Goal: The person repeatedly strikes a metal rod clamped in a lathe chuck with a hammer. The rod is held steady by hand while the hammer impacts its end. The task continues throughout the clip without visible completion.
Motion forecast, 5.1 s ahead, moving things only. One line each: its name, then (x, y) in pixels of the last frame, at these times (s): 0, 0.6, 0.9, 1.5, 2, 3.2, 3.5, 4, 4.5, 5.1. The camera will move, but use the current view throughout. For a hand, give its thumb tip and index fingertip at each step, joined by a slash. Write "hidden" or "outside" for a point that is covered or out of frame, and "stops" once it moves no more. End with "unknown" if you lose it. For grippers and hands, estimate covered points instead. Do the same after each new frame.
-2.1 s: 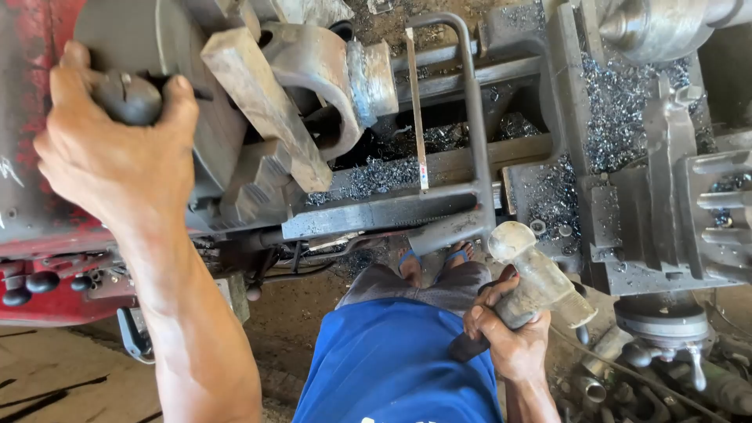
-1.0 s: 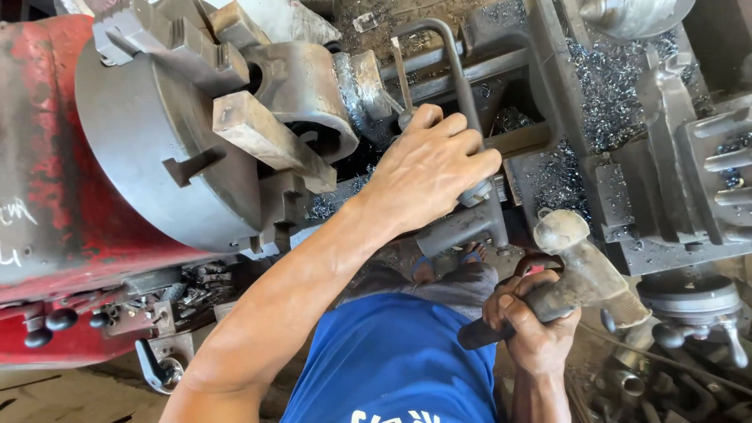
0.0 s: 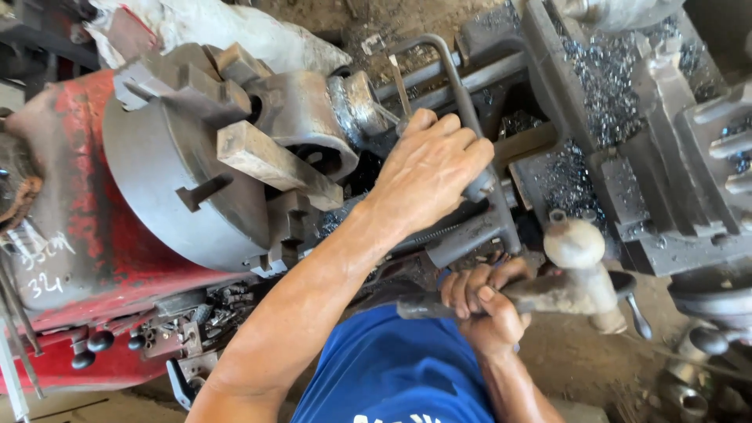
ball-peen hammer: (558, 294) (561, 287) (568, 290) (533, 276) (554, 276) (513, 254) (557, 277) (565, 281) (575, 278) (576, 269)
chisel with thick dark round handle: (447, 160) (443, 153) (445, 154) (460, 167) (446, 152) (424, 141) (440, 151) (453, 148) (451, 137) (449, 134)
left hand: (455, 187)/(468, 166) (455, 188)/(467, 167) (453, 164)/(465, 168) (477, 186)/(498, 176) (462, 163)/(474, 157) (450, 153)/(456, 141) (451, 155)/(465, 159) (469, 168)/(488, 144) (454, 152)/(479, 134) (449, 152)/(475, 130)
right hand: (482, 291)/(495, 292) (490, 285)/(502, 280) (494, 284)/(509, 286) (472, 287)/(482, 286) (486, 290)/(500, 288) (451, 271)/(468, 268) (482, 285)/(497, 281) (490, 288)/(504, 284) (500, 283)/(513, 281) (502, 278)/(516, 275)

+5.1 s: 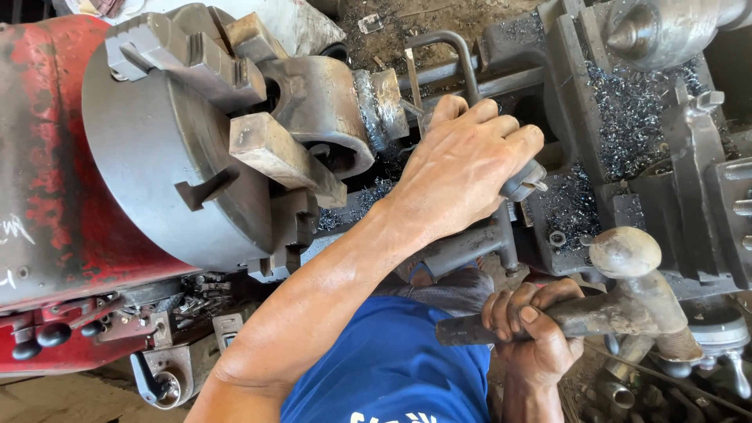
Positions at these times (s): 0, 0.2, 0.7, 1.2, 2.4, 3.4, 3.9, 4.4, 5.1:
ball-peen hammer: (605, 313) (604, 311) (574, 273) (612, 317) (561, 295) (590, 307) (552, 305) (573, 302) (580, 300)
chisel with thick dark round handle: (486, 155) (488, 155) (479, 154) (485, 163) (465, 151) (475, 151) (463, 146) (473, 150) (471, 146)
left hand: (481, 172)/(518, 157) (487, 186)/(520, 157) (483, 199)/(519, 160) (491, 174)/(519, 169) (468, 174)/(489, 173) (479, 163)/(495, 177) (494, 186)/(494, 172) (475, 161)/(493, 173) (465, 173)/(486, 169)
right hand: (527, 311)/(539, 309) (525, 309)/(539, 307) (495, 289)/(511, 282) (519, 318)/(533, 315) (480, 300)/(501, 295) (501, 305)/(519, 300) (471, 306)/(492, 300) (492, 303)/(510, 297) (494, 304)/(513, 297)

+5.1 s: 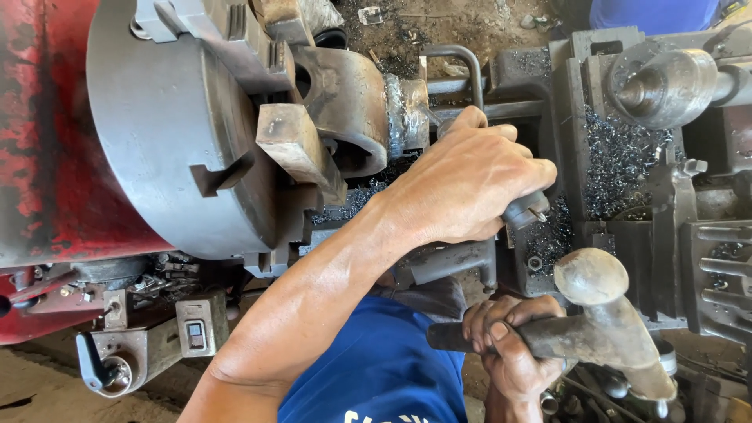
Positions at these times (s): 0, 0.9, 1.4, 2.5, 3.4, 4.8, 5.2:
ball-peen hammer: (576, 335) (574, 349) (600, 365) (593, 357) (584, 360) (579, 364) (575, 362)
chisel with thick dark round handle: (493, 175) (493, 189) (490, 175) (485, 177) (476, 174) (488, 203) (488, 188)
left hand: (481, 199)/(507, 201) (520, 225)/(522, 219) (488, 214)/(520, 194) (488, 204)/(503, 210) (472, 204)/(485, 215) (502, 209)/(497, 234) (474, 216)/(510, 210)
right hand: (495, 328)/(512, 324) (486, 337)/(503, 333) (505, 347)/(526, 344) (501, 340)/(520, 339) (509, 343)/(532, 340) (498, 347)/(515, 346) (499, 345)/(517, 344)

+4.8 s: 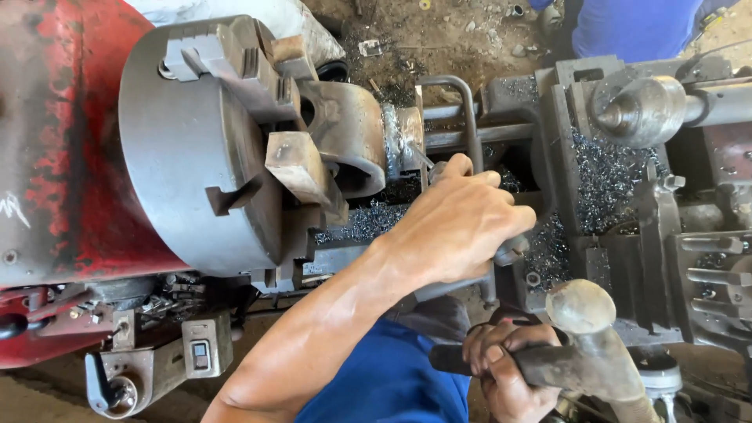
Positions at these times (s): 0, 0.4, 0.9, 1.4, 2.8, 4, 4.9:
ball-peen hammer: (570, 367) (568, 366) (587, 355) (539, 318) (528, 370) (553, 374) (541, 364)
chisel with thick dark round handle: (478, 215) (478, 202) (477, 197) (474, 202) (446, 205) (444, 213) (436, 201)
left hand: (492, 221)/(487, 244) (466, 228)/(499, 221) (481, 236)/(502, 223) (470, 231)/(496, 225) (444, 237)/(462, 231) (449, 266)/(483, 227) (450, 231)/(465, 211)
right hand: (493, 353)/(509, 351) (494, 351)/(511, 350) (503, 345)/(522, 339) (471, 319)/(489, 317) (456, 342)/(471, 342) (483, 365)/(501, 365) (502, 320)/(496, 316)

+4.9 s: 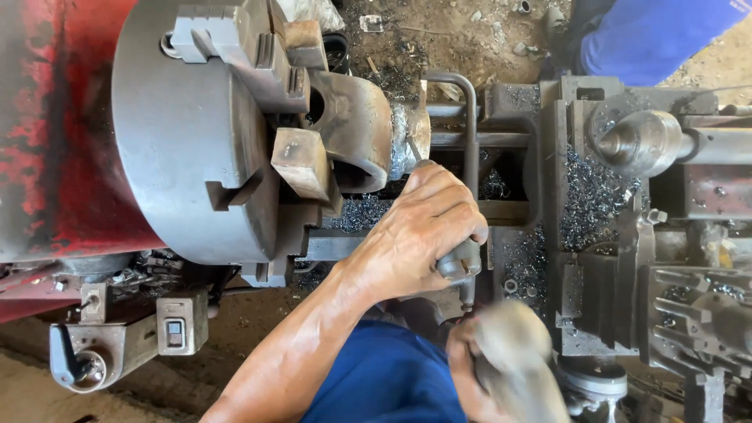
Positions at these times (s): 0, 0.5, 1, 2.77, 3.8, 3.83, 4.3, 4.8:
ball-peen hammer: (515, 376) (505, 383) (480, 383) (544, 377) (515, 356) (524, 375) (494, 338) (520, 393)
chisel with thick dark round handle: (443, 221) (450, 215) (448, 219) (459, 201) (460, 207) (459, 204) (455, 208) (466, 232)
left hand: (451, 251)/(472, 238) (468, 239)/(481, 235) (468, 252)/(477, 244) (464, 235)/(490, 221) (460, 247)/(486, 227) (459, 242)/(486, 226) (472, 236)/(486, 232) (478, 256)/(493, 248)
right hand: (483, 330)/(478, 327) (458, 344)/(471, 346) (461, 349)/(466, 346) (499, 327)/(499, 318) (461, 334)/(478, 331) (464, 337)/(476, 331) (453, 329)/(469, 319) (521, 365)/(495, 329)

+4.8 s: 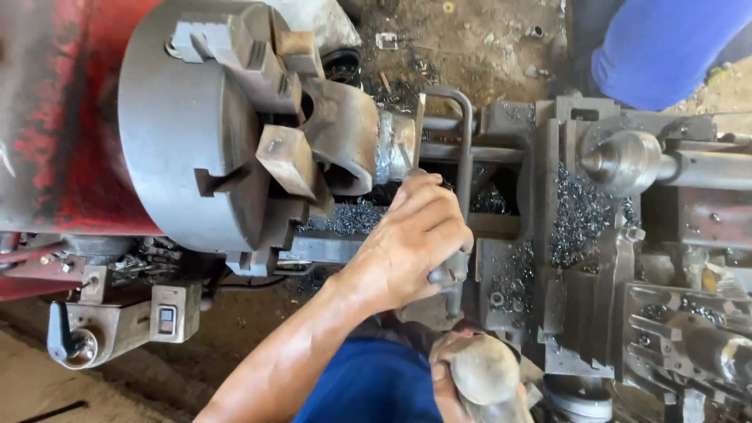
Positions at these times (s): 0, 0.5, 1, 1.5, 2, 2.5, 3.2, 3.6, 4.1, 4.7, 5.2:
ball-peen hammer: (488, 394) (512, 370) (527, 374) (559, 391) (552, 400) (499, 363) (493, 365) (511, 331) (501, 315) (489, 318) (473, 327)
chisel with thick dark round handle: (434, 227) (439, 221) (439, 235) (476, 224) (466, 224) (434, 236) (451, 224) (460, 211) (462, 217) (439, 217) (439, 214)
left hand: (446, 251)/(455, 242) (454, 243)/(458, 237) (472, 251)/(470, 241) (510, 246)/(510, 221) (510, 228)/(485, 225) (476, 250)/(457, 243) (446, 216)/(465, 234) (468, 214)/(476, 221) (471, 207)/(475, 224) (422, 236)/(453, 234) (432, 228)/(452, 232)
right hand: (491, 366)/(469, 330) (469, 353)/(473, 349) (459, 356)/(480, 357) (489, 368)/(503, 368) (487, 370)/(501, 375) (433, 345)/(446, 345) (438, 350)/(450, 350) (451, 328)/(463, 328) (451, 321)/(466, 328) (434, 323)/(449, 324) (425, 329)/(440, 336)

